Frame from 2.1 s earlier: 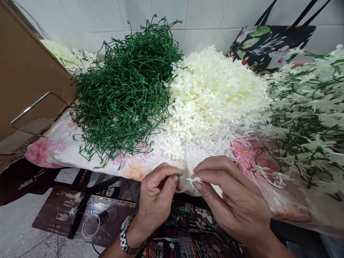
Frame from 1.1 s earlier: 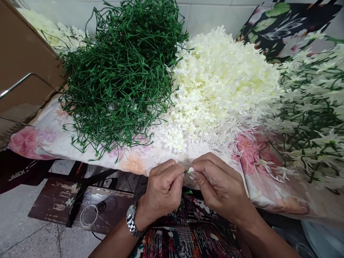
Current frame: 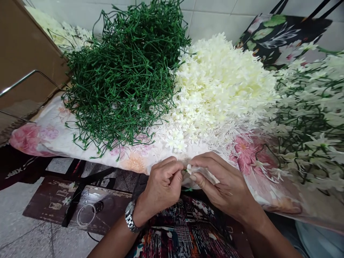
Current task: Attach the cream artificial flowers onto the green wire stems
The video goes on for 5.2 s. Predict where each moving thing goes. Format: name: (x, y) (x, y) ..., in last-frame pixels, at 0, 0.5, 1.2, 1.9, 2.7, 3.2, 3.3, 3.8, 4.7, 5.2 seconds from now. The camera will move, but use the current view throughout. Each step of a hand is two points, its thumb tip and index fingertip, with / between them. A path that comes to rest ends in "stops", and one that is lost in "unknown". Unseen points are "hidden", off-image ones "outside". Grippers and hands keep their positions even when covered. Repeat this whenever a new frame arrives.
green wire stem: (185, 170) (187, 173) (188, 174) hidden hidden hidden hidden hidden hidden (165, 166)
cream artificial flower: (189, 169) (193, 174) (194, 176) (193, 175) (190, 174) (192, 175) (193, 176) (192, 171) (166, 193) (154, 176)
left hand: (178, 170)/(185, 181) (181, 172)/(190, 184) (182, 174)/(192, 183) (182, 174)/(189, 186) (180, 172)/(184, 187) (181, 174)/(192, 180) (182, 175)/(193, 178) (182, 172)/(189, 184) (180, 182)/(178, 181) (167, 167)/(169, 172)
right hand: (194, 172)/(189, 167) (204, 176)/(194, 175) (203, 178)/(195, 177) (199, 173)/(195, 178) (194, 173)/(189, 175) (201, 177)/(199, 174) (200, 178)/(198, 178) (198, 171)/(194, 176) (194, 181)/(184, 184) (213, 155)/(206, 155)

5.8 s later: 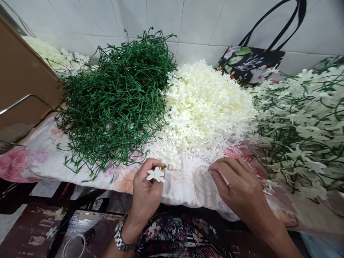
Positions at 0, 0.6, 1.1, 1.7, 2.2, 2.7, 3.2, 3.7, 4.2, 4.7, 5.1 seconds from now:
green wire stem: (164, 167) (173, 169) (172, 165) (173, 175) (177, 184) (170, 178) (168, 181) (171, 182) (176, 187) stops
cream artificial flower: (156, 174) (161, 173) (165, 172) (171, 184) (175, 194) (164, 189) (161, 188) (163, 196) (173, 198) (171, 196) (167, 192)
cream artificial flower: hidden (175, 162) (176, 167) (183, 174) (184, 176) (183, 181) (182, 182) (190, 181) (189, 183) (190, 186) (197, 182)
left hand: (160, 172)/(163, 172) (161, 171)/(174, 164) (167, 167)/(173, 168) (176, 175)/(182, 175) (177, 185)/(186, 185) (177, 180)/(180, 180) (179, 181)/(180, 183) (178, 182)/(189, 177) (185, 188)/(191, 190) (183, 186)/(190, 190) (179, 187)/(194, 181)
right hand: (212, 169)/(211, 172) (205, 168)/(200, 170) (204, 171)/(201, 174) (196, 171)/(191, 177) (196, 176)/(191, 182) (193, 184)/(186, 187) (190, 187)/(183, 188) (193, 179)/(191, 184) (190, 185)/(189, 188) (187, 193)/(186, 178) (198, 183)/(196, 181)

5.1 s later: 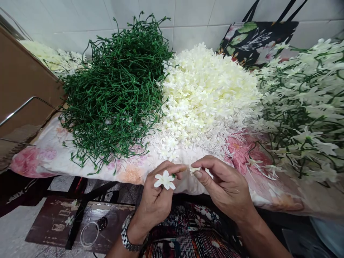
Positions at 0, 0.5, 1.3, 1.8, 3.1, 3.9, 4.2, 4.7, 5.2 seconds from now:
green wire stem: (175, 176) (180, 179) (184, 174) (182, 172) (182, 176) (181, 181) (184, 183) (190, 180) hidden
cream artificial flower: (164, 180) (166, 187) (174, 179) (172, 174) (174, 177) (165, 175) (168, 176) (172, 186) hidden
cream artificial flower: (194, 170) (193, 178) (188, 174) (185, 172) (186, 176) (190, 184) (189, 184) (200, 181) hidden
left hand: (176, 175)/(191, 168) (179, 180)/(184, 181) (178, 176)/(183, 185) (174, 174)/(180, 180) (177, 177)/(183, 183) (182, 183)/(183, 187) (184, 183)/(185, 187) (193, 183)/(195, 175) (190, 178)/(195, 169)
right hand: (196, 171)/(193, 169) (198, 179)/(194, 179) (192, 174)/(186, 178) (190, 171)/(184, 176) (192, 177)/(185, 179) (199, 185)/(194, 179) (196, 185)/(191, 187) (210, 182)/(203, 185) (315, 173)/(308, 167)

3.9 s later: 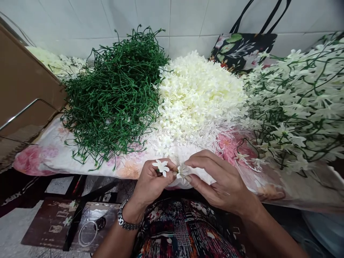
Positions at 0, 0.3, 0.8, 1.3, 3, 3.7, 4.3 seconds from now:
green wire stem: (175, 172) (178, 174) (181, 170) hidden hidden (236, 143) (236, 143)
cream artificial flower: (161, 167) (164, 169) (167, 175) hidden hidden hidden hidden
cream artificial flower: (183, 173) (182, 174) (192, 171) hidden hidden hidden hidden
left hand: (176, 174)/(177, 177) (178, 174)/(179, 177) (186, 173)/(187, 166) (184, 170)/(188, 162) (154, 155)/(161, 155) (157, 156)/(157, 154) (160, 154)/(159, 150)
right hand: (191, 174)/(186, 168) (188, 174)/(184, 176) (200, 170)/(194, 173) (290, 162)/(284, 158) unknown

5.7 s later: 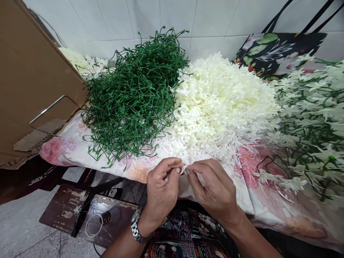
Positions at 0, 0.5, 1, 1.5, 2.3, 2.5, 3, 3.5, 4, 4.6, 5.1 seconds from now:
cream artificial flower: (183, 170) (185, 172) (187, 175) (196, 164) (195, 167) (195, 167) (188, 171) (169, 169) (170, 159) (172, 172) (168, 169)
green wire stem: hidden hidden hidden hidden (172, 164) (174, 164) (157, 157) (161, 152) (139, 152) (157, 162) (156, 161)
left hand: (176, 168)/(182, 163) (179, 172)/(183, 172) (181, 172)/(185, 179) (135, 158)/(139, 153) (159, 167)/(166, 167) (162, 166)/(169, 169) (158, 149)/(156, 149) (151, 142)/(149, 145) (139, 153)/(137, 152) (150, 160)/(149, 161) (147, 164)/(151, 163)
right hand: (192, 169)/(187, 172) (191, 173)/(188, 176) (188, 178)/(184, 171) (199, 166)/(197, 166) (198, 170)/(197, 169) (197, 170)/(196, 170) (189, 172)/(185, 173) (176, 166)/(171, 173) (177, 156)/(174, 162) (175, 170)/(172, 174) (171, 167)/(167, 173)

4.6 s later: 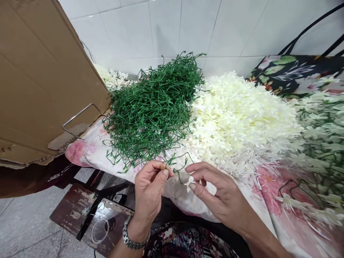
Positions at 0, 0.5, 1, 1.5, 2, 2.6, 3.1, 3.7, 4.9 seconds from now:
cream artificial flower: (190, 184) (186, 181) (194, 165) (184, 181) (191, 187) (194, 191) (200, 186) (198, 186) (197, 185)
green wire stem: (175, 172) (172, 172) (172, 182) (180, 187) (185, 199) (188, 191) (195, 194) stops
left hand: (169, 170)/(168, 171) (164, 173)/(167, 173) (163, 177)/(164, 179) (177, 180)/(181, 180) (180, 182)/(177, 185) (184, 188)/(187, 192) (191, 186)/(194, 192) (192, 186)/(195, 192) (192, 184)/(194, 188)
right hand: (192, 182)/(190, 186) (189, 179)/(185, 185) (199, 169)/(196, 170) (189, 182)/(182, 183) (198, 185)/(194, 188) (200, 190)/(194, 196) (205, 188)/(201, 193) (202, 186)/(197, 191) (203, 186)/(198, 188)

